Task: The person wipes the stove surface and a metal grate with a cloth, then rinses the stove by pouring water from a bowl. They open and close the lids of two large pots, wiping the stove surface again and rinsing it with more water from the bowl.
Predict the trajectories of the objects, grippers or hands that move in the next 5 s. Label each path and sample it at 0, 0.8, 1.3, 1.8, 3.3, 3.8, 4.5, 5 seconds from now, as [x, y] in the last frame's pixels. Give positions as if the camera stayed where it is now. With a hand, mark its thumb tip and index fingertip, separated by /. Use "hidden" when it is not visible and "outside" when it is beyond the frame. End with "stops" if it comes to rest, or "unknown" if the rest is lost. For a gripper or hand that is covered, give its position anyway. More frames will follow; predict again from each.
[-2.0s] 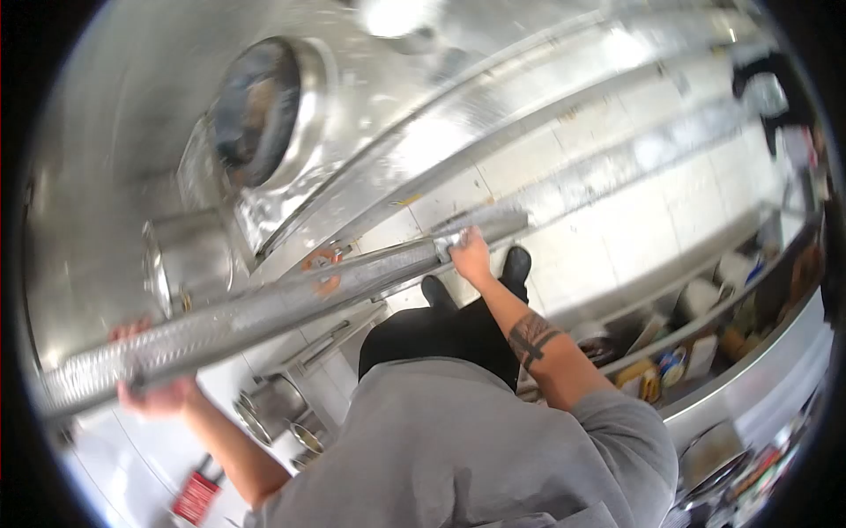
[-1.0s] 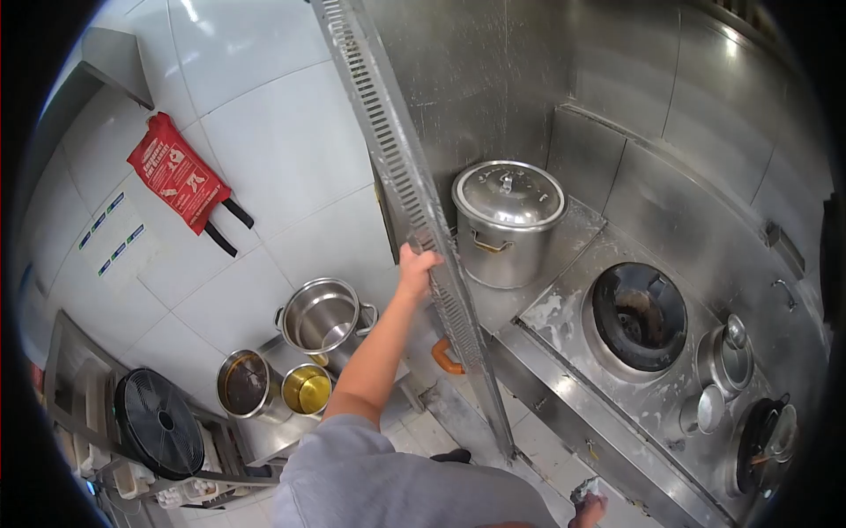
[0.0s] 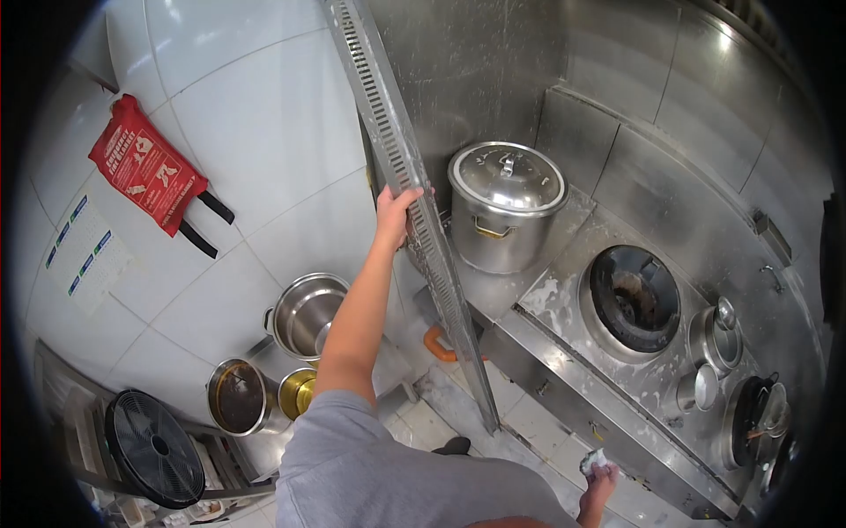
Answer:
long slotted metal grate: [407, 185] [531, 177] [574, 181] [588, 191] [408, 267] [408, 298] [420, 328] [420, 328]
soapy green scouring cloth: [594, 462] outside hidden hidden [663, 459] [709, 380] [686, 417] [686, 401]
dark steel wool scrubber: hidden hidden hidden hidden [674, 418] [674, 418] [674, 418] [697, 387]
left hand: [418, 189]/[420, 176] [567, 242]/[563, 228] [614, 277]/[614, 250] [620, 290]/[627, 257] [428, 235]/[411, 234] [472, 280]/[448, 267] [601, 359]/[605, 349] [572, 335]/[568, 329]
right hand: [596, 464]/[605, 458] outside unknown

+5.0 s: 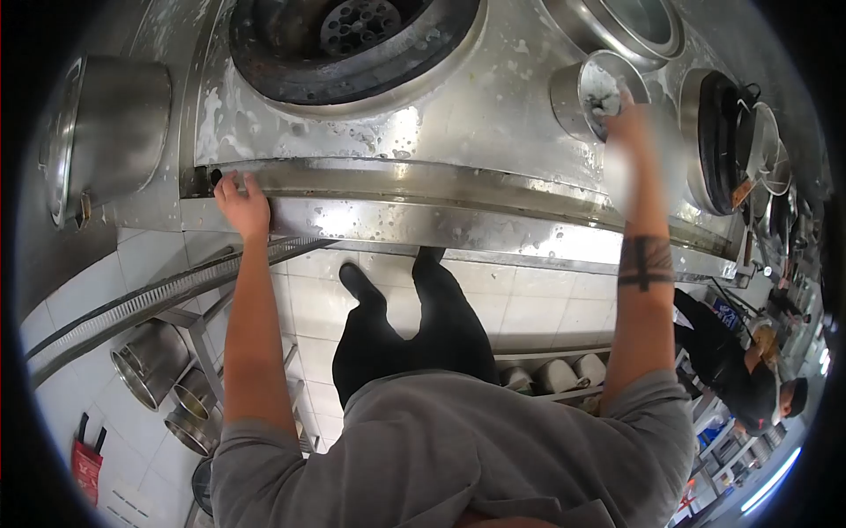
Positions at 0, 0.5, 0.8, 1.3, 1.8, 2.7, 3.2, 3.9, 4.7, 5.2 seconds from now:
soapy green scouring cloth: [581, 143] [557, 115] [540, 95] [381, 141] [315, 144] [360, 149] [326, 180] [285, 221] [446, 222] [680, 258]
left hand: [248, 173]/[237, 169] [246, 172]/[238, 170] [245, 172]/[237, 169] [243, 173]/[237, 170] [232, 180]/[227, 176] [202, 195]/[190, 184] [192, 197]/[184, 184] [166, 234]/[160, 223] [343, 205]/[338, 192] [513, 224]/[503, 213]
right hand: [607, 107]/[620, 81] [620, 101]/[623, 90] [542, 104]/[544, 73] [393, 150]/[384, 124] [324, 157]/[320, 137] [346, 154]/[355, 149] [222, 178]/[213, 172] [280, 222]/[277, 203] [436, 242]/[441, 218] [671, 256]/[684, 251]

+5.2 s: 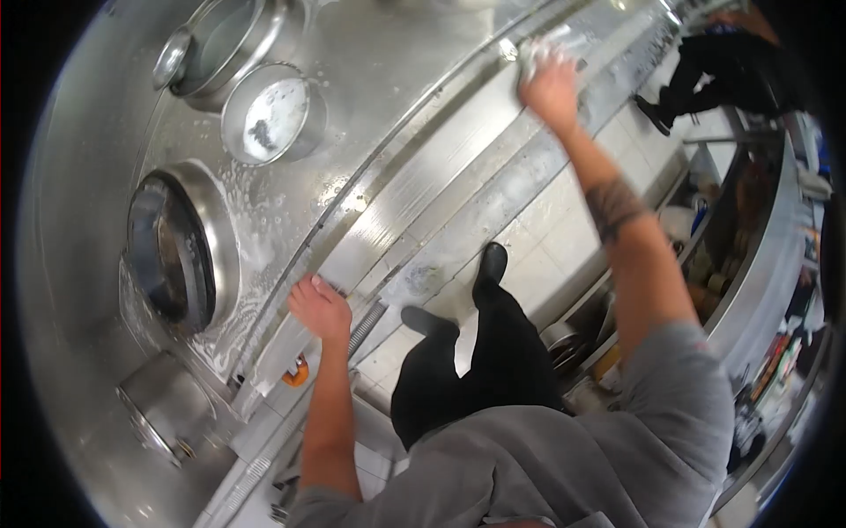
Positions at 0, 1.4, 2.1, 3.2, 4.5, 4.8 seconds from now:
soapy green scouring cloth: [535, 57] [528, 55] [567, 3] [528, 39] [318, 251] [348, 196]
left hand: [320, 276]/[313, 274] [487, 147]/[442, 117] [552, 78]/[521, 47] [363, 226]/[350, 219] [260, 371]/[250, 371] [256, 364]/[249, 358]
right hand: [523, 71]/[526, 46] [528, 68]/[520, 43] [580, 6]/outside [523, 36]/[526, 33] [318, 248]/[322, 242] [363, 182]/[371, 178]

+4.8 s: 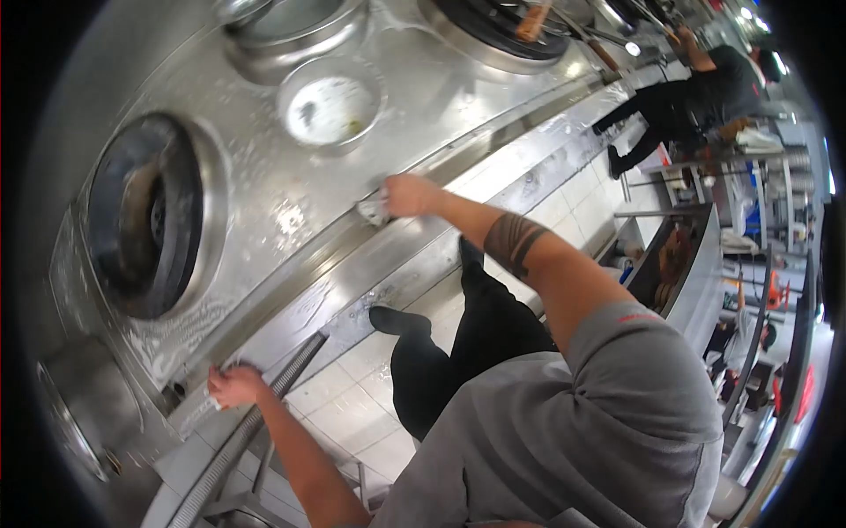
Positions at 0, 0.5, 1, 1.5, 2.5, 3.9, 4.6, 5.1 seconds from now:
soapy green scouring cloth: [374, 207] [595, 87] [554, 79] [461, 85] [308, 91] [619, 105] [584, 112] [589, 105]
left hand: [222, 373]/[213, 365] [395, 227]/[381, 220] [424, 204]/[410, 198] [414, 209]/[404, 208] [292, 292]/[290, 300] [587, 125]/[578, 99] [589, 117]/[589, 96] [597, 121]/[591, 95]
right hand: [395, 197]/[398, 196] [598, 82]/[599, 88] [552, 85]/[555, 79] [455, 92]/[455, 79] [319, 108]/[316, 87] [621, 101]/[619, 99] [593, 112]/[577, 109] [599, 105]/[590, 101]

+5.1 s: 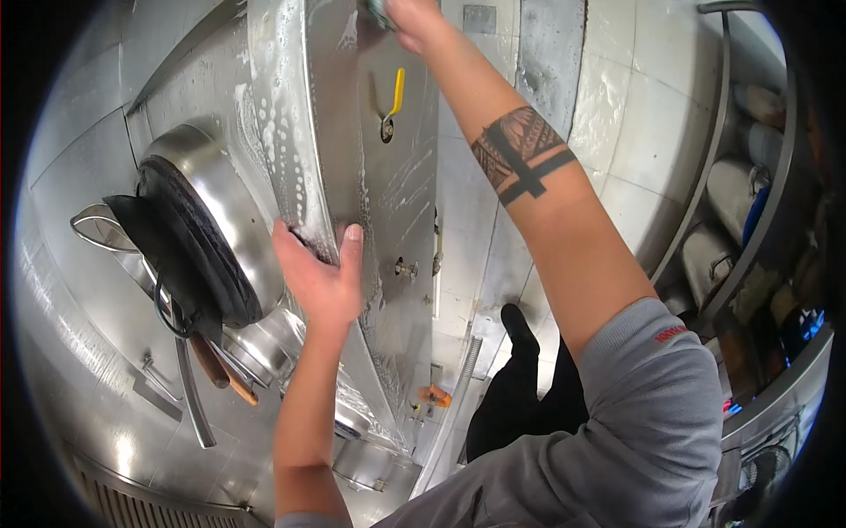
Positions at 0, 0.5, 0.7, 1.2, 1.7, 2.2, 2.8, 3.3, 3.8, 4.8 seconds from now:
soapy green scouring cloth: [379, 12] [418, 174] [426, 75] [405, 152] [425, 199] [395, 282] [428, 289] [414, 348] [427, 313] [409, 381]
left hand: [355, 226]/[284, 213] [349, 225]/[284, 213] [351, 223]/[288, 209] [350, 214]/[286, 206] [385, 377]/[344, 368] [393, 396]/[356, 389] [392, 388]/[353, 385] [390, 385]/[353, 380] [386, 387]/[352, 379] [396, 431]/[380, 426]
right hand: outside [400, 177]/[409, 151] [416, 92]/[410, 100] [392, 164]/[395, 146] [410, 209]/[414, 210] [388, 299]/[385, 282] [420, 288]/[421, 269] [404, 355]/[410, 334] [417, 323]/[418, 315] [402, 388]/[399, 377]

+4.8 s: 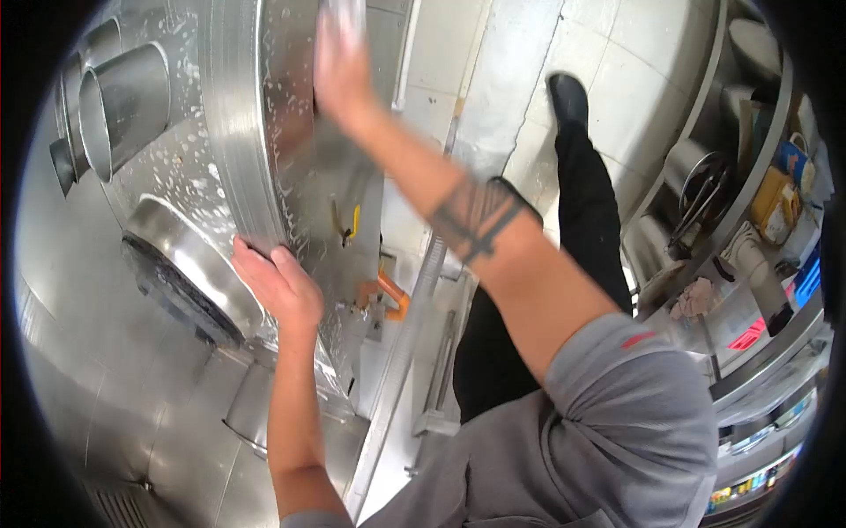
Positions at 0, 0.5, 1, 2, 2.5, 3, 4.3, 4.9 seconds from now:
soapy green scouring cloth: [346, 20] [376, 56] [367, 63] [140, 303] [115, 92] [245, 185] [360, 210] [368, 234]
left hand: [277, 246]/[239, 234] [287, 241]/[238, 230] [282, 230]/[236, 223] [315, 338]/[276, 329] [317, 336]/[278, 325] [321, 326]/[279, 319] [305, 322]/[283, 315] [312, 321]/[289, 315]
right hand: [321, 22]/[321, 18] [358, 81]/[365, 69] [363, 59]/[363, 50] [137, 323]/[118, 275] [131, 91]/[133, 86] [225, 176]/[201, 160] [362, 192]/[349, 193] [362, 221]/[352, 218]

